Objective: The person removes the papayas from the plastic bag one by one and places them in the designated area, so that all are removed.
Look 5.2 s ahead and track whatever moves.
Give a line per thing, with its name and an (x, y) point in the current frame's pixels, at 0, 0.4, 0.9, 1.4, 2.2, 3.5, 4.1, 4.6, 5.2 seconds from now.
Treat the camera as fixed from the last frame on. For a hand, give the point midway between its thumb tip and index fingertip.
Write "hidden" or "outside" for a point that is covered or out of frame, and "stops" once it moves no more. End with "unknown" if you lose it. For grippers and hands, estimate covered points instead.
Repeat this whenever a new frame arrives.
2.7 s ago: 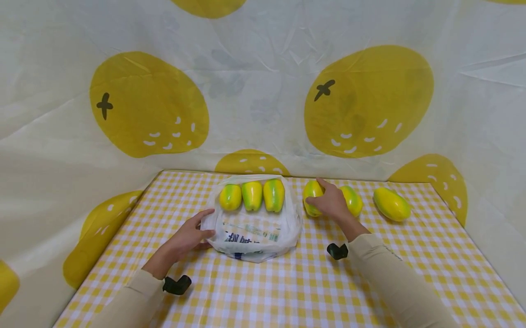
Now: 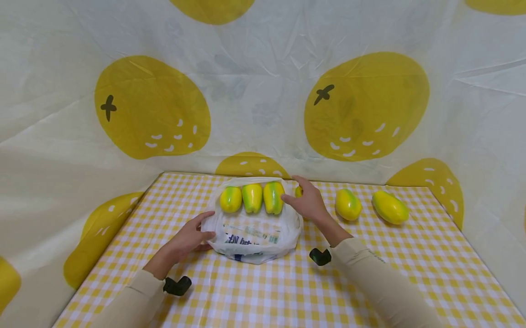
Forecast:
yellow papaya with green stripe: (274, 198) (274, 198) (272, 198) (273, 196) (272, 196) (276, 194) (287, 196) (297, 198) (311, 202)
right hand: (293, 186) (280, 189) (271, 192) (274, 191) (273, 191) (278, 192) (291, 193) (301, 195) (315, 201)

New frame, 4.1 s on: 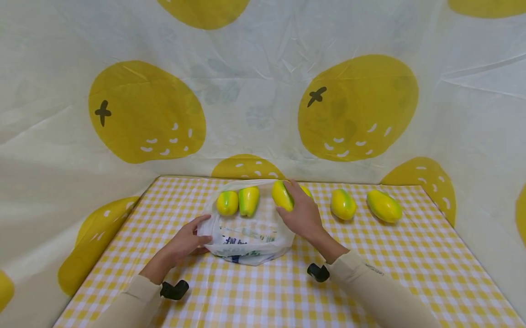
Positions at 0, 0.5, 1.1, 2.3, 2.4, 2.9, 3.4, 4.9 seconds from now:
yellow papaya with green stripe: (283, 197) (293, 199) (306, 203) (340, 206) (343, 207) (352, 210) (361, 214) (378, 227)
right hand: (286, 194) (297, 195) (311, 201) (344, 203) (347, 204) (356, 206) (366, 210) (384, 223)

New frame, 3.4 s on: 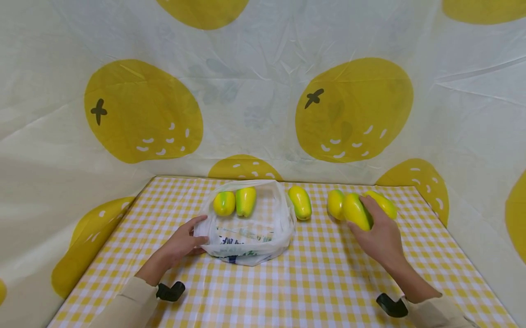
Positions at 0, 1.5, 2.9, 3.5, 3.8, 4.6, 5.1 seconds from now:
yellow papaya with green stripe: (357, 214) (374, 227) (388, 233) (393, 236) (395, 238) (397, 241) (398, 241)
right hand: (362, 210) (380, 223) (397, 229) (401, 232) (402, 233) (405, 235) (406, 235)

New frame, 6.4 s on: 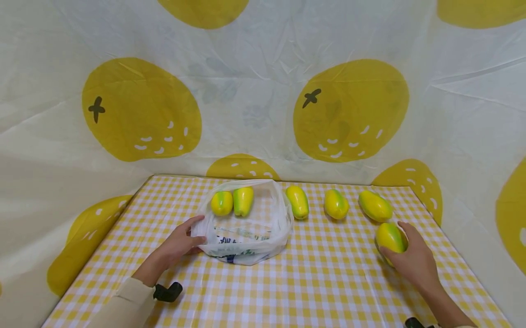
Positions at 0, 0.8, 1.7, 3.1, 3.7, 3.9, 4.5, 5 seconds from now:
right hand: (398, 234) (377, 223) (346, 221) (306, 217) (291, 216) (286, 214) (273, 208) (261, 202)

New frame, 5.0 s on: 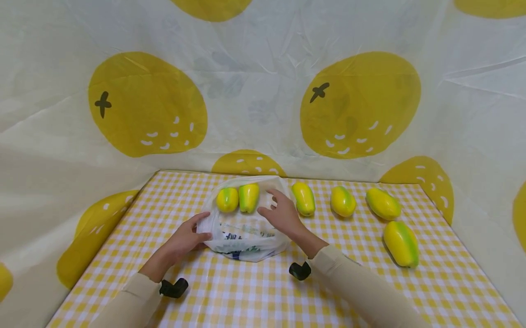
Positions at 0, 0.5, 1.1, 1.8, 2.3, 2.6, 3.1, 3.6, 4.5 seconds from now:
tapered yellow-green papaya: (248, 198) (248, 198) (249, 197) (250, 197) (253, 198) (255, 199) (258, 200) (264, 202) (281, 206)
right hand: (267, 198) (260, 194) (251, 189) (254, 193) (258, 194) (260, 194) (262, 196) (269, 198) (286, 202)

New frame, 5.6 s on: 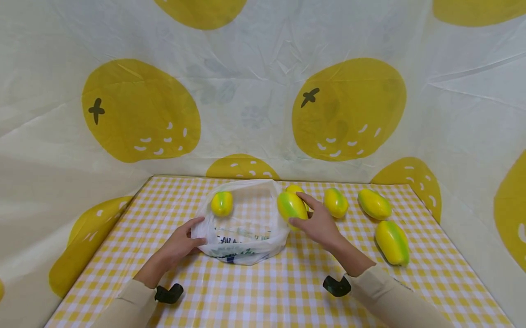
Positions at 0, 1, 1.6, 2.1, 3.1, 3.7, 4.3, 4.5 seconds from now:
tapered yellow-green papaya: (293, 210) (312, 213) (322, 218) (327, 223) (339, 226) (343, 229) stops
right hand: (299, 206) (319, 209) (328, 214) (334, 218) (346, 222) (350, 224) stops

